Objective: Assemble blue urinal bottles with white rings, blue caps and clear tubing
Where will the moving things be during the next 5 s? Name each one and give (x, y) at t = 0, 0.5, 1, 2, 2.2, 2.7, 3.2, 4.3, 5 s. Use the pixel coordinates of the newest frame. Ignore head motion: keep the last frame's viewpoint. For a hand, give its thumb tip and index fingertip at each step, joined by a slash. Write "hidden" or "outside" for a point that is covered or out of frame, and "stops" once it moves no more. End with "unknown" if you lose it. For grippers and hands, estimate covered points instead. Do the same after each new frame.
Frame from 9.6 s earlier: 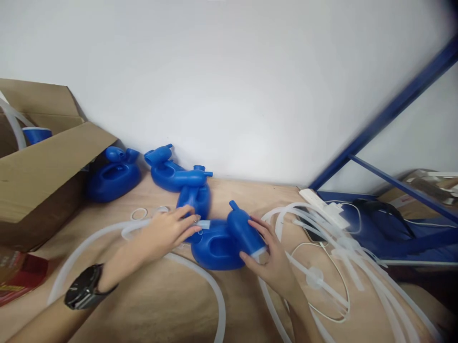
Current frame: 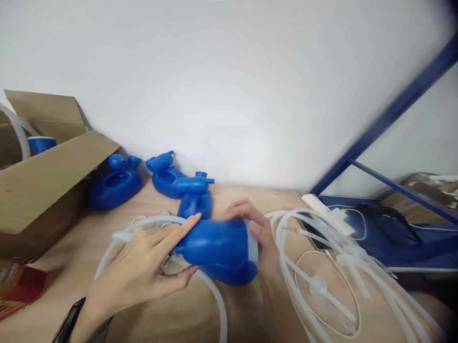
blue funnel cap with handle: (216, 244) (212, 236) (212, 254) (214, 265) (215, 258) (211, 256) (178, 222) (179, 221) (188, 223)
clear corrugated tube: (217, 295) (216, 296) (214, 297) (208, 311) (208, 313) (214, 318) (204, 293) (203, 293) (208, 295)
translucent lid with strap: (253, 242) (244, 240) (238, 263) (233, 280) (237, 263) (230, 249) (194, 196) (192, 195) (205, 209)
left hand: (192, 258)/(200, 214) (195, 246)/(202, 213) (195, 253)/(203, 225) (184, 253)/(205, 238) (193, 256)/(206, 233) (215, 278)/(213, 241) (169, 231)/(185, 213) (171, 233)/(186, 206) (187, 246)/(185, 204)
right hand: (246, 220)/(226, 224) (241, 211)/(217, 201) (230, 231)/(204, 212) (226, 241)/(200, 214) (230, 222)/(212, 198) (223, 227)/(201, 203) (219, 233)/(214, 223) (218, 221)/(210, 220) (215, 228)/(221, 223)

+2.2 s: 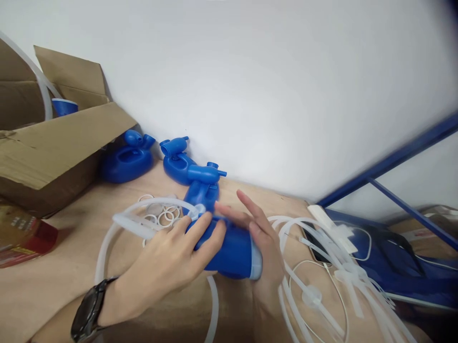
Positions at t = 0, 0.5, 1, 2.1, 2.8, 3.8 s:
blue funnel cap with handle: (229, 250) (220, 245) (191, 208) (192, 207) (197, 210) (206, 192)
clear corrugated tube: (215, 300) (214, 303) (209, 277) stops
translucent lid with strap: (256, 260) (245, 242) (210, 185) (209, 184) (216, 199) (221, 164)
left hand: (203, 243)/(220, 224) (221, 268)/(222, 232) (188, 214)/(199, 200) (190, 217)/(201, 193) (203, 233)/(200, 191) (204, 215)/(198, 180)
right hand: (250, 218)/(236, 190) (243, 221)/(223, 193) (234, 226)/(232, 216) (236, 214)/(231, 212) (233, 221)/(239, 217) (240, 230)/(239, 201)

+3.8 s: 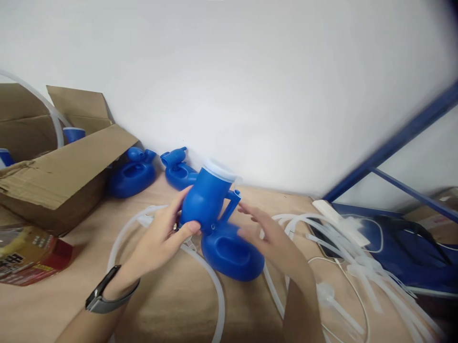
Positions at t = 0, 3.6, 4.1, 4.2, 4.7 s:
blue funnel cap with handle: (207, 198) (281, 186) stops
clear corrugated tube: (218, 286) (267, 153) stops
translucent lid with strap: (219, 170) (285, 194) stops

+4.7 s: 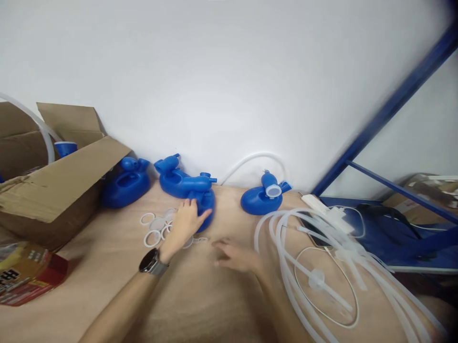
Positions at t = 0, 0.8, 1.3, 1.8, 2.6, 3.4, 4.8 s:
blue urinal bottle: (203, 210) (224, 225) (215, 213) stops
blue funnel cap with handle: (195, 185) (208, 191) (238, 243) (240, 249) (233, 271) (215, 310) (231, 251)
white plastic ring: (155, 259) (155, 259) (155, 259) (161, 260) (213, 264) hidden (219, 236)
left hand: (206, 206)/(198, 203) (224, 222)/(222, 211) (176, 247)/(176, 236) (170, 257)/(171, 248) (214, 270)/(222, 252) outside (190, 245)/(190, 229)
right hand: (215, 264)/(209, 245) (207, 199)/(214, 183) (242, 251)/(244, 224) (248, 256)/(244, 238) (242, 271)/(234, 257) (222, 291)/(210, 291) (245, 243)/(235, 243)

